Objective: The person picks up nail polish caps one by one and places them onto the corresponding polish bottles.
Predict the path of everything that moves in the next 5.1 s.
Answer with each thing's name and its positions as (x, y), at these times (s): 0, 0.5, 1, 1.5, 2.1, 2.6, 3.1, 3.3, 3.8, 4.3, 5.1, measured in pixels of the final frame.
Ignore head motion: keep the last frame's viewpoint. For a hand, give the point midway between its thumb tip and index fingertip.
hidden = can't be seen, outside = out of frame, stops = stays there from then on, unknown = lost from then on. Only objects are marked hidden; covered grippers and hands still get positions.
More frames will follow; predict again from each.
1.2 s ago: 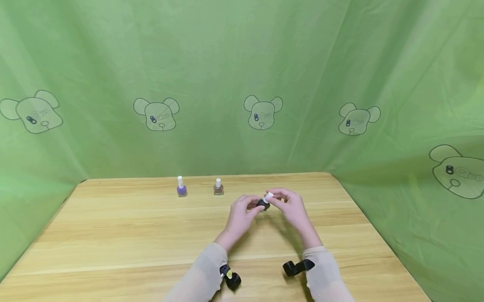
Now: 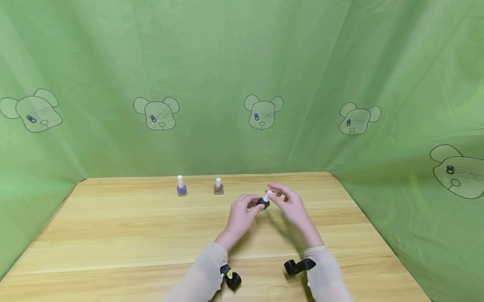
black nail polish bottle: (263, 203) (263, 204) (263, 205) (263, 204) (258, 200) (253, 200) (249, 198) (249, 197) (249, 191) (251, 187) (251, 187)
white nail polish cap: (268, 195) (268, 196) (269, 197) (268, 196) (263, 194) (256, 193) (252, 192) (251, 190) (252, 185) (253, 182) (254, 181)
left hand: (274, 200) (274, 201) (274, 202) (274, 202) (270, 198) (264, 198) (260, 197) (260, 196) (261, 191) (262, 187) (263, 186)
right hand: (280, 189) (279, 192) (278, 194) (278, 193) (285, 188) (296, 185) (307, 185) (311, 186) (322, 187) (329, 189) (326, 189)

